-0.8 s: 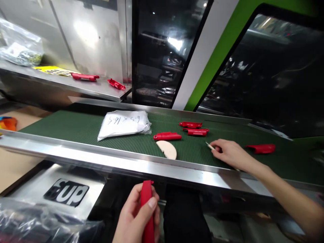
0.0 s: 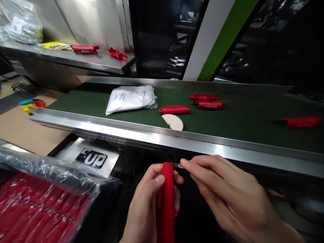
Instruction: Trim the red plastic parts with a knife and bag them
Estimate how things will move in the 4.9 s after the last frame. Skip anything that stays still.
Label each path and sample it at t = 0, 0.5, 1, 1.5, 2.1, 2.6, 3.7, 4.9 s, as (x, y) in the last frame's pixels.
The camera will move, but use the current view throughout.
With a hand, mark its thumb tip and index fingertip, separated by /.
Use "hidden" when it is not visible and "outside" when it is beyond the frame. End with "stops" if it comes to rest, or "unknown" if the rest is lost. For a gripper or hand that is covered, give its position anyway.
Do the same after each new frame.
red plastic handle shell: (168, 202) (169, 202) (166, 200) (158, 179) (166, 204) (167, 209) (167, 225) (157, 190)
slim trimming knife: (184, 166) (185, 167) (190, 186) (190, 214) (195, 174) (200, 171) (205, 185) (192, 219)
left hand: (164, 172)/(174, 174) (166, 173)/(176, 177) (163, 166)/(170, 169) (155, 154)/(160, 156) (184, 190)/(177, 186) (187, 207)/(181, 203) (162, 193)/(187, 213) (154, 158)/(171, 153)
right hand: (203, 181)/(183, 164) (204, 180)/(185, 166) (200, 197)/(179, 186) (211, 216)/(187, 208) (205, 186)/(187, 173) (214, 183)/(199, 170) (214, 199)/(196, 191) (217, 220)/(196, 214)

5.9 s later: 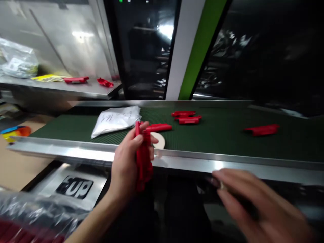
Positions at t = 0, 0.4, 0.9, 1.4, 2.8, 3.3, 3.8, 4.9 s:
red plastic handle shell: (143, 157) (185, 131) (183, 137) stops
red plastic handle shell: (263, 130) (263, 130) (256, 123) (154, 210) (148, 207) (155, 220) (153, 224) outside
slim trimming knife: (223, 186) (287, 133) (263, 131) hidden (205, 223) (203, 216) (178, 198) (165, 200)
left hand: (147, 135)/(152, 125) (190, 134)/(194, 129) (169, 152)/(169, 147) (154, 185)/(163, 174) (129, 205)/(126, 199) (156, 233)/(155, 193) (166, 227)/(155, 193) (143, 212)/(154, 208)
right hand: (226, 195)/(217, 181) (277, 131)/(269, 123) (256, 129)/(248, 118) (188, 232)/(170, 222) (175, 217)/(178, 194) (174, 212)/(173, 205) (165, 202)/(160, 192) (174, 209)/(158, 198)

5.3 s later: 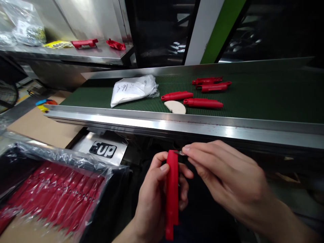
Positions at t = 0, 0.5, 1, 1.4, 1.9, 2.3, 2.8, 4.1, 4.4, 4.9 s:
red plastic handle shell: (172, 194) (173, 197) (165, 176) (162, 167) (171, 190) (173, 191) (170, 194) (175, 198) stops
slim trimming knife: (188, 153) (190, 155) (188, 187) (192, 196) (204, 157) (208, 157) (203, 159) (214, 158) (211, 159) (204, 160)
left hand: (167, 164)/(175, 164) (168, 164)/(175, 165) (160, 150)/(165, 151) (158, 144)/(161, 146) (183, 168)/(176, 161) (187, 169)/(178, 164) (178, 168)/(183, 169) (174, 167)/(205, 197) (173, 166)/(203, 196) (172, 166)/(203, 197)
right hand: (199, 165)/(185, 154) (199, 166)/(186, 155) (197, 193)/(176, 186) (210, 201)/(189, 192) (211, 171)/(192, 157) (213, 169)/(194, 157) (207, 171)/(192, 159) (217, 174)/(196, 164) (215, 173)/(194, 163) (208, 173)/(193, 163)

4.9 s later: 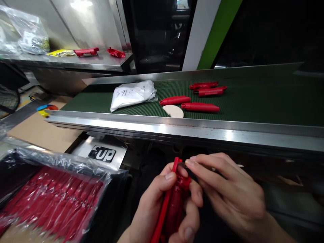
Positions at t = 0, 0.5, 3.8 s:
red plastic handle shell: (172, 202) (169, 207) (134, 169)
slim trimming knife: (200, 164) (229, 147) (235, 109)
left hand: (170, 170)/(199, 201) (168, 171)/(192, 194) (147, 161)/(143, 166)
right hand: (205, 177)/(189, 166) (227, 165)/(222, 150) (148, 161)/(149, 166)

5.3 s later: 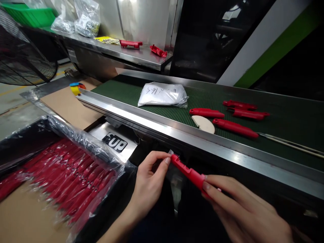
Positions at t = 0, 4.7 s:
red plastic handle shell: (235, 128) (159, 178)
left hand: (170, 159)/(173, 160) (170, 178)/(159, 166)
right hand: (214, 201)/(200, 187) (173, 177)/(172, 183)

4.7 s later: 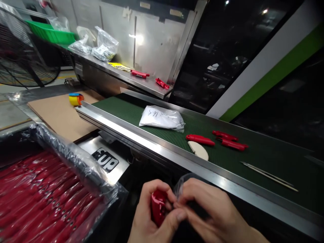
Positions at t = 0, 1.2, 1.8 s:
red plastic handle shell: (158, 207) (187, 219) (178, 211)
small clear plastic bag: (182, 188) (178, 224) (173, 210)
left hand: (181, 207)/(167, 193) (161, 192)/(160, 194) (162, 190)/(162, 193)
right hand: (183, 206)/(184, 213) outside outside/(189, 241)

